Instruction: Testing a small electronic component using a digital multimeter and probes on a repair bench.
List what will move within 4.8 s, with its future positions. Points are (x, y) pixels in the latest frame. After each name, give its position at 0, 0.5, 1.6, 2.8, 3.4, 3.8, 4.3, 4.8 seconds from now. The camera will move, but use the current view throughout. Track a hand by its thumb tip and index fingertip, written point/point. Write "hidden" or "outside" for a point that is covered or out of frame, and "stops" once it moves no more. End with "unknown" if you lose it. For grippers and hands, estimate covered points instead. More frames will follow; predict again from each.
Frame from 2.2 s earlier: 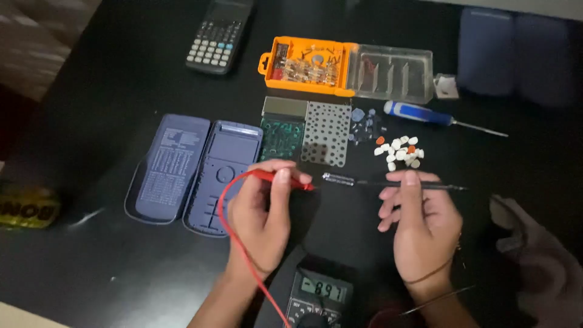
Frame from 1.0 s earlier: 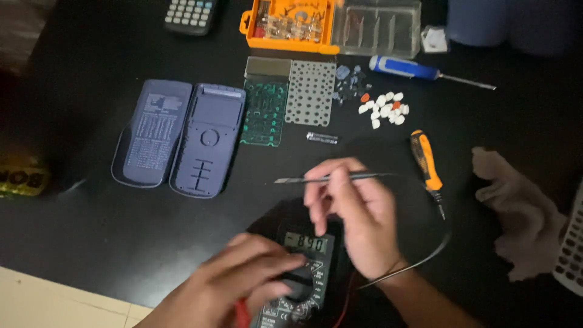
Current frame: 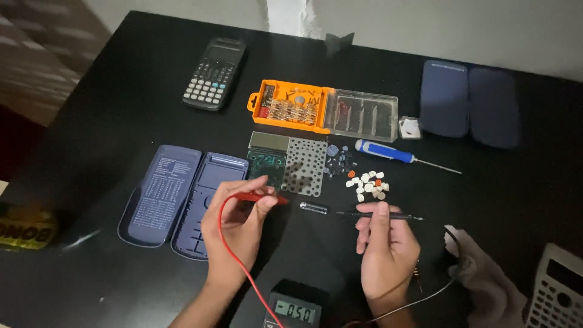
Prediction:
left hand: (272, 198)/(268, 181) (282, 202)/(275, 193) stops
right hand: (384, 205)/(357, 211) (373, 205)/(350, 212) stops

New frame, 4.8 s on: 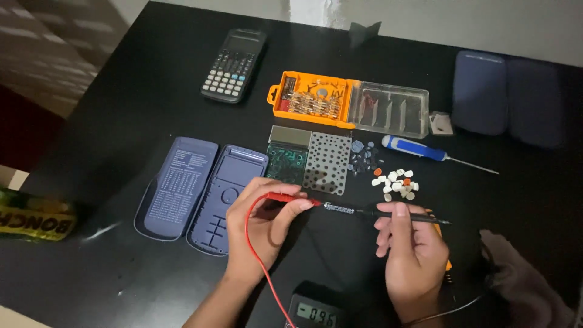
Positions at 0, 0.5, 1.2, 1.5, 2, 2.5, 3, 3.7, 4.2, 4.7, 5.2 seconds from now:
red multimeter probe: (293, 200) (294, 200) (293, 201) (294, 201) outside outside (239, 307) (290, 200) stops
black multimeter probe: (401, 216) (401, 216) (401, 216) (402, 215) (397, 241) (323, 279) (427, 219) (411, 217) (409, 217) stops
left hand: (307, 200)/(301, 193) (308, 201)/(301, 195) (306, 200)/(300, 195) (308, 202)/(301, 194) outside outside outside/(273, 307) (303, 200)/(291, 180) (304, 199)/(294, 184) (305, 200)/(297, 183) (306, 198)/(299, 186)
right hand: (402, 206)/(378, 211) (401, 206)/(378, 210) (402, 206)/(379, 212) (401, 206)/(380, 210) (399, 237)/(373, 233) (312, 283)/(289, 279) (435, 212)/(399, 208) (414, 207)/(387, 209) (411, 208)/(385, 208) stops

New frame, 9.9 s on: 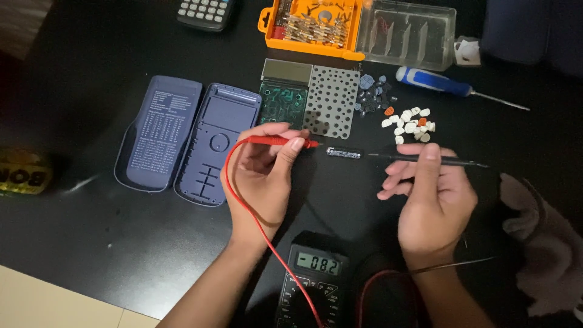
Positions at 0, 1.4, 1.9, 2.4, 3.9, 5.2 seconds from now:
red multimeter probe: (284, 141) (284, 303) (280, 219) (276, 142) (286, 140) (286, 139)
black multimeter probe: (424, 159) (319, 217) (433, 163) (429, 158) (422, 159) (421, 155)
left hand: (298, 141)/(288, 130) (307, 313)/outside outside/(280, 280) (295, 137)/(269, 110) (307, 139)/(281, 110) (308, 137)/(283, 109)
right hand: (433, 149)/(401, 151) (310, 220)/(287, 216) (445, 154)/(403, 153) (433, 146)/(394, 166) (424, 148)/(395, 152) (422, 142)/(393, 149)

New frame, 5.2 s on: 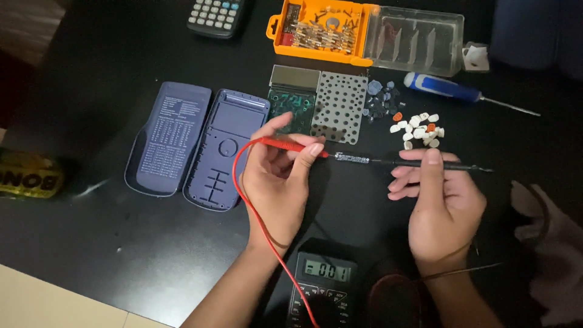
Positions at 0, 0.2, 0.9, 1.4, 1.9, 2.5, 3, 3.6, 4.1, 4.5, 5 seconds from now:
right hand: (433, 152)/(403, 158) (435, 153)/(403, 158) (433, 155)/(404, 164) (434, 156)/(403, 164) (435, 155)/(404, 157) (436, 152)/(405, 157) (436, 152)/(405, 156) (434, 154)/(401, 180) (433, 153)/(403, 162) (434, 155)/(403, 159) (431, 154)/(399, 165)

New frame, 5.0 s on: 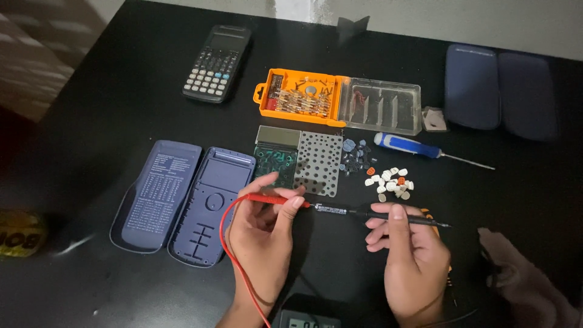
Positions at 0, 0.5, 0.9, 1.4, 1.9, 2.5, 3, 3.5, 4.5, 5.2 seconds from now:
red multimeter probe: (279, 200) (278, 202) (277, 203) (276, 204) (276, 204) (276, 203) (275, 202) (233, 236) outside outside
black multimeter probe: (398, 218) (398, 218) (398, 217) (399, 218) (400, 218) (399, 217) (399, 217) (412, 220) (310, 285) (349, 260)
left hand: (297, 201)/(278, 178) (296, 201)/(278, 178) (295, 203)/(275, 179) (295, 203)/(275, 180) (294, 202)/(275, 181) (293, 201)/(274, 179) (292, 201)/(272, 177) (244, 231)/(245, 208) outside outside
right hand: (398, 209)/(372, 217) (398, 209)/(373, 211) (397, 209)/(372, 211) (398, 208)/(373, 211) (399, 209)/(374, 216) (398, 208)/(374, 209) (401, 207)/(374, 210) (417, 210)/(385, 230) (307, 286)/(280, 282) (360, 256)/(325, 253)

